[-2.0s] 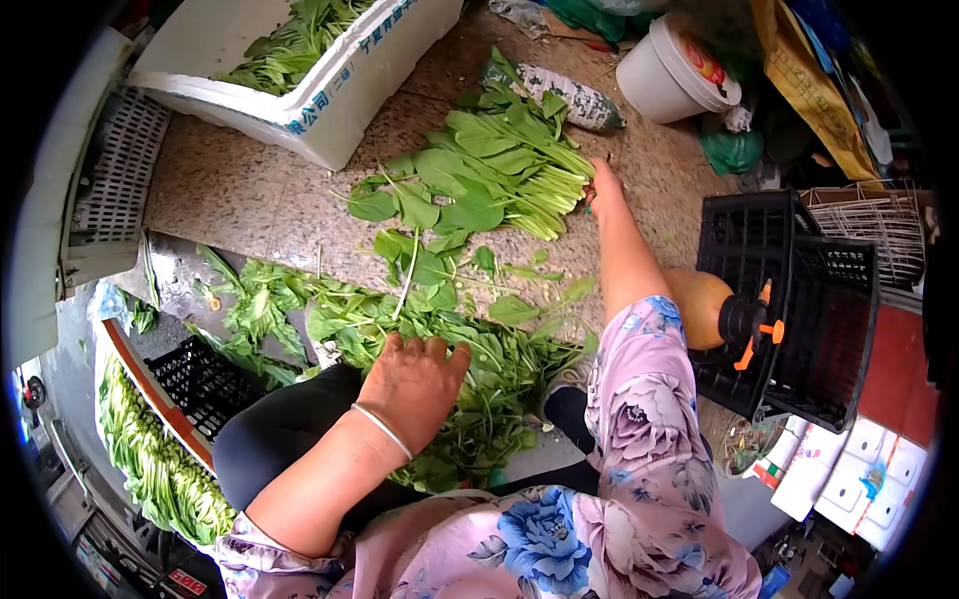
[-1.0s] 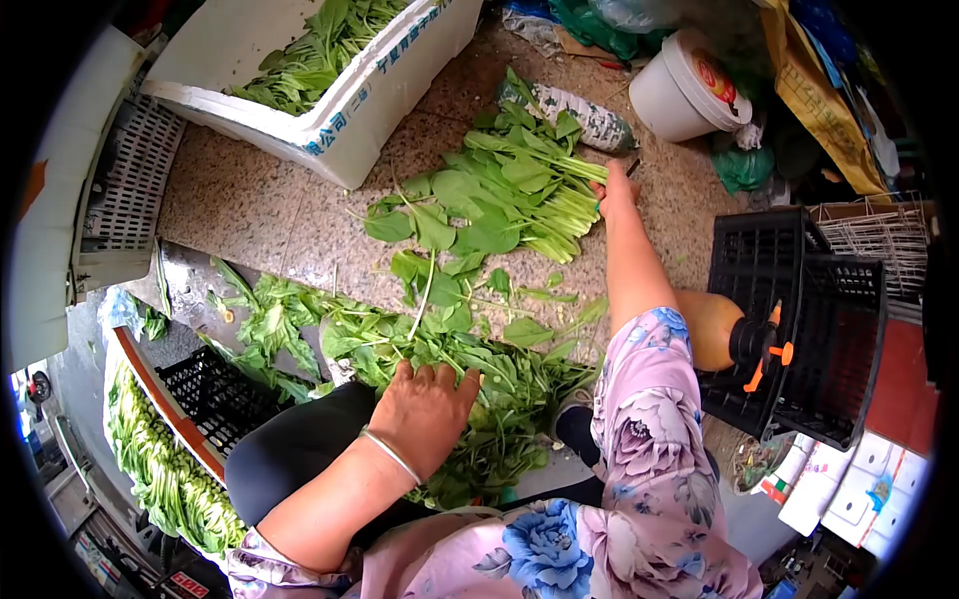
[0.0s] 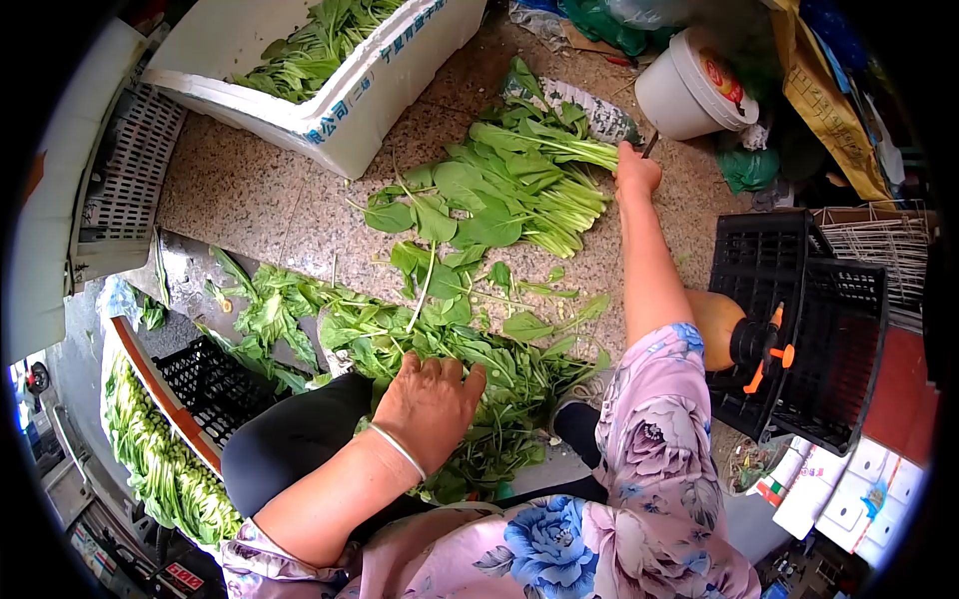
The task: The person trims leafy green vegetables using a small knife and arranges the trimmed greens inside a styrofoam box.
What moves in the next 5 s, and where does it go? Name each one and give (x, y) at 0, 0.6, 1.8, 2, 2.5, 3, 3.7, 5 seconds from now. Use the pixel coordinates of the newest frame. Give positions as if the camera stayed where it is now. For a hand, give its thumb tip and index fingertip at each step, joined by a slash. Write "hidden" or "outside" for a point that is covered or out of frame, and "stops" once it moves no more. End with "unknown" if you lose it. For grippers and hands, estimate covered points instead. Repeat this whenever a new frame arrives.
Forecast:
small green-handled knife: (649, 147) (740, 203) (593, 556) (571, 561) (670, 458) (619, 430) (668, 377) (601, 428)
bunch of leafy greens: (554, 144) (614, 204) (511, 488) (499, 480) (543, 475) (539, 444) (526, 425) (523, 431)
left hand: (457, 410)/(474, 367) (484, 386)/(489, 346) (594, 465)/(611, 431) (573, 449)/(599, 419) (564, 389)/(599, 330) (581, 482)/(606, 415) (590, 449)/(587, 411) (580, 459)/(585, 413)
right hand: (620, 141)/(621, 158) (715, 164)/(712, 179) (570, 523)/(595, 523) (555, 528)/(581, 531) (613, 454)/(625, 452) (574, 423)/(598, 418) (677, 409)/(649, 362) (599, 448)/(586, 395)

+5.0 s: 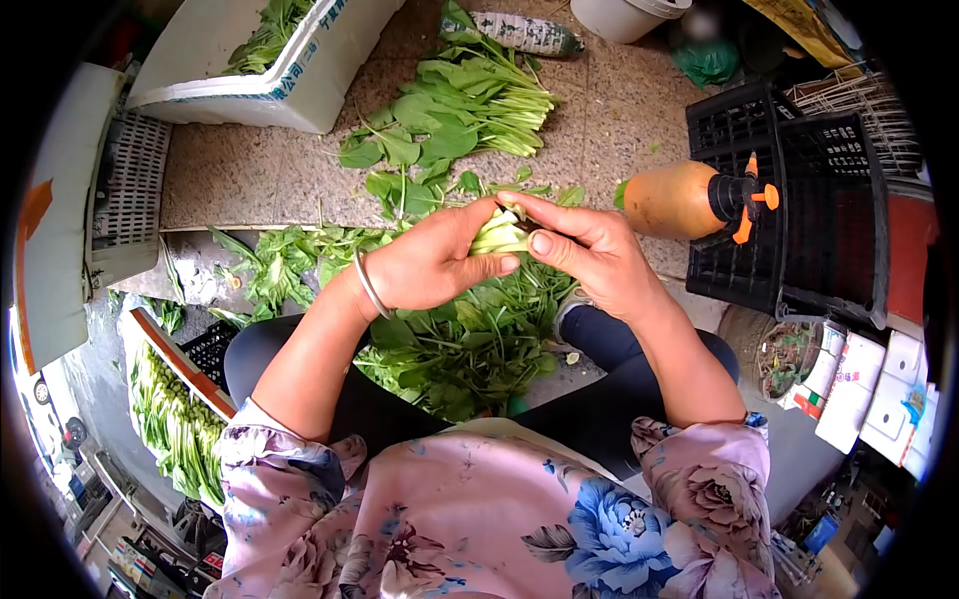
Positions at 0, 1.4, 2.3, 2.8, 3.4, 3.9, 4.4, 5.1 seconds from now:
small green-handled knife: (530, 225) (559, 69) (549, 44) (574, 158) (555, 229) (532, 110) (526, 102) (550, 222)
bunch of leafy greens: (472, 267) (445, 208) (429, 191) (454, 221) (446, 223) (434, 214) (419, 200) (442, 229)
left hand: (520, 267)/(520, 226) (485, 205)/(468, 185) (477, 182)/(462, 174) (519, 199)/(492, 171) (501, 193)/(494, 174) (488, 195)/(480, 185) (460, 186)/(442, 169) (502, 196)/(491, 186)
right hand: (530, 241)/(508, 198) (555, 76)/(551, 77) (527, 46)/(532, 45) (544, 163)/(534, 171) (536, 184)/(507, 154) (510, 116)/(523, 105) (504, 107)/(515, 109) (541, 188)/(513, 174)

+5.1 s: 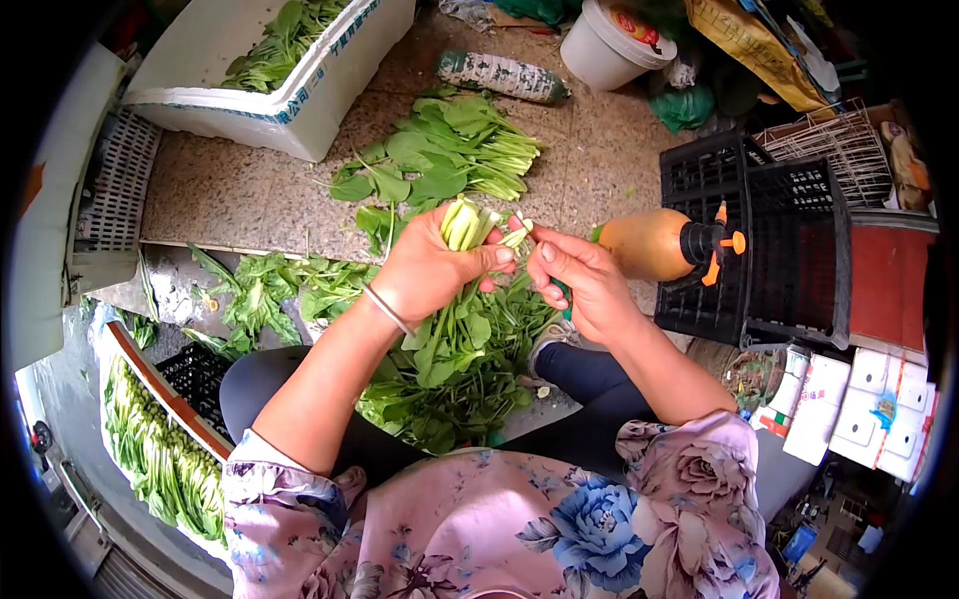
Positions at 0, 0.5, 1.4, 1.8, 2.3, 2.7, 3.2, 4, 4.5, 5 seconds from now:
small green-handled knife: (551, 274) (560, 149) (562, 136) (556, 93) (563, 254) (535, 257) (569, 259) (566, 159) (542, 127) (567, 188)
bunch of leafy greens: (457, 277) (445, 263) (429, 234) (416, 226) (469, 309) (460, 299) (466, 307) (456, 302) (433, 258) (430, 241)
left hand: (514, 251)/(504, 240) (489, 241)/(473, 235) (468, 223)/(457, 223) (465, 210)/(442, 204) (521, 303)/(502, 277) (507, 271)/(498, 250) (504, 287)/(496, 263) (487, 307)/(474, 292) (476, 254)/(451, 240) (476, 241)/(468, 216)
right hand: (546, 245)/(519, 228) (547, 155)/(552, 151) (534, 118)/(536, 118) (532, 95)/(536, 93) (540, 279)/(530, 259) (541, 268)/(521, 214) (537, 263)/(532, 222) (544, 160)/(536, 156) (534, 137)/(536, 133) (549, 194)/(552, 176)

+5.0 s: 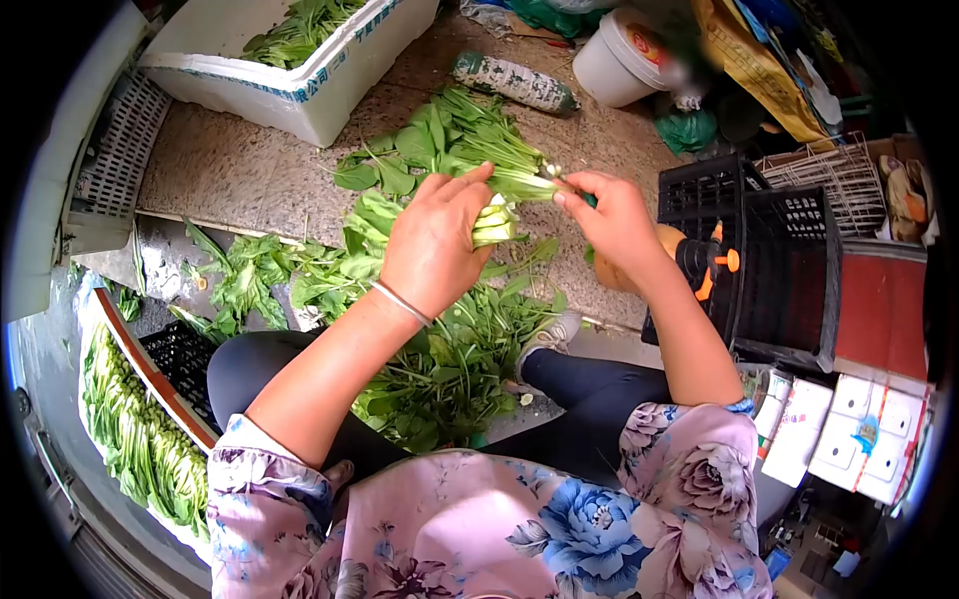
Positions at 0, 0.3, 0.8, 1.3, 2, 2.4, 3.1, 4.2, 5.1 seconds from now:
small green-handled knife: (577, 192) (591, 250) (598, 239) (572, 252) (542, 292) (508, 278) (510, 208) (551, 292) (491, 361)
bunch of leafy greens: (442, 228) (476, 259) (478, 268) (477, 288) (462, 309) (377, 261) (361, 232) (428, 270) (148, 268)
left hand: (487, 232)/(483, 207) (529, 269)/(517, 235) (517, 276)/(506, 248) (526, 294)/(514, 263) (513, 318)/(502, 291) (414, 239)/(397, 214) (389, 189)/(376, 179) (466, 210)/(463, 196) (85, 217)/(77, 226)
right hand: (559, 195)/(563, 179) (555, 260)/(557, 251) (564, 238)/(561, 227) (542, 267)/(533, 256) (538, 290)/(517, 268) (490, 268)/(495, 272) (483, 212)/(491, 201) (545, 258)/(526, 247) (486, 378)/(493, 342)

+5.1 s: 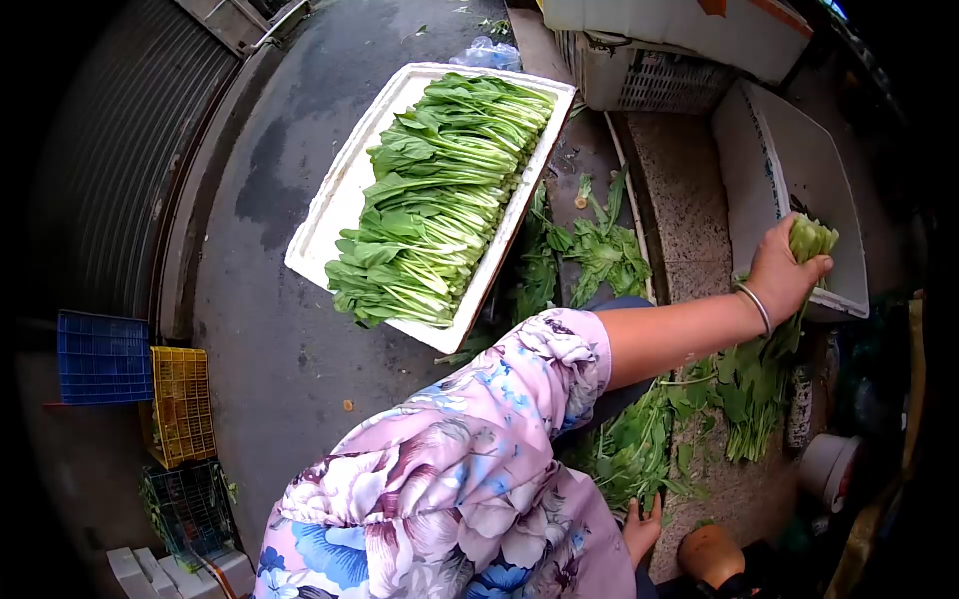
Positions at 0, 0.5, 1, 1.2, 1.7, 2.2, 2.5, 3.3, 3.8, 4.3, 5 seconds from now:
small green-handled knife: (661, 502) (623, 493) (624, 496) (644, 490) (736, 463) (728, 442) (728, 474) (776, 544) (773, 523) (787, 533) (767, 530)
bunch of leafy greens: (782, 299) (468, 86) (489, 108) (511, 109) (520, 112) stops
bunch of leafy greens: (746, 412) (746, 412) (746, 412) (746, 412) (746, 412) (742, 409) (758, 413) (747, 471) (754, 464) (753, 478) (749, 487)
left hand: (828, 265)/(815, 239) (516, 103)/(523, 85) (500, 142)/(509, 129) (553, 127)/(568, 104) (715, 443)/(736, 433) (703, 445)/(720, 437) (715, 438)/(737, 428) (751, 497)/(759, 485) (758, 485)/(772, 473) (756, 504)/(766, 497) (748, 510)/(768, 499)
right hand: (634, 502)/(658, 495) (612, 491)/(626, 481) (616, 497)/(627, 490) (638, 488)/(643, 484) (729, 459)/(741, 466) (721, 441)/(730, 448) (741, 448)/(735, 451) (796, 540)/(790, 513) (777, 524)/(785, 506) (783, 537)/(795, 523) (757, 540)/(778, 512)

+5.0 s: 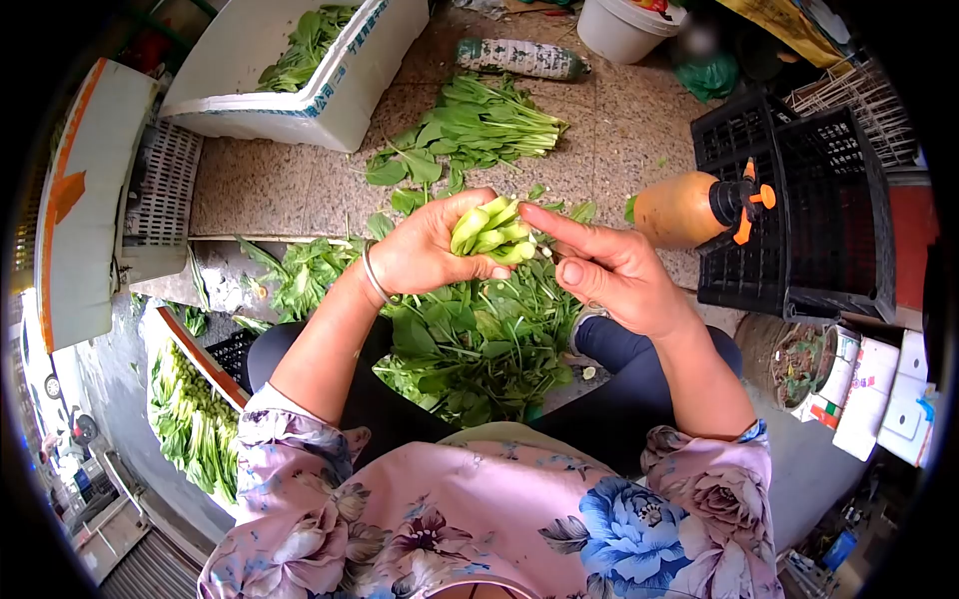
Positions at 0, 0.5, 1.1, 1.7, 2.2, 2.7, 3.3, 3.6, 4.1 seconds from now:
small green-handled knife: (551, 247) (545, 245) (532, 245) (545, 198) (539, 234) (534, 195) (515, 162) (580, 136) (582, 165)
bunch of leafy greens: (472, 258) (468, 259) (454, 264) (468, 268) (474, 269) (448, 187) (415, 185) (441, 189) (472, 251)
left hand: (507, 270)/(513, 214) (495, 273)/(518, 215) (484, 307)/(497, 268) (487, 307)/(510, 266) (498, 297)/(513, 259) (481, 195)/(463, 173) (437, 179)/(448, 144) (455, 188)/(450, 154) (520, 253)/(522, 223)
right hand: (555, 281)/(524, 215) (534, 272)/(516, 210) (532, 262)/(511, 193) (542, 228)/(525, 186) (540, 250)/(510, 200) (538, 215)/(528, 168) (519, 181)/(510, 152) (561, 153)/(566, 126) (525, 187)/(534, 137)

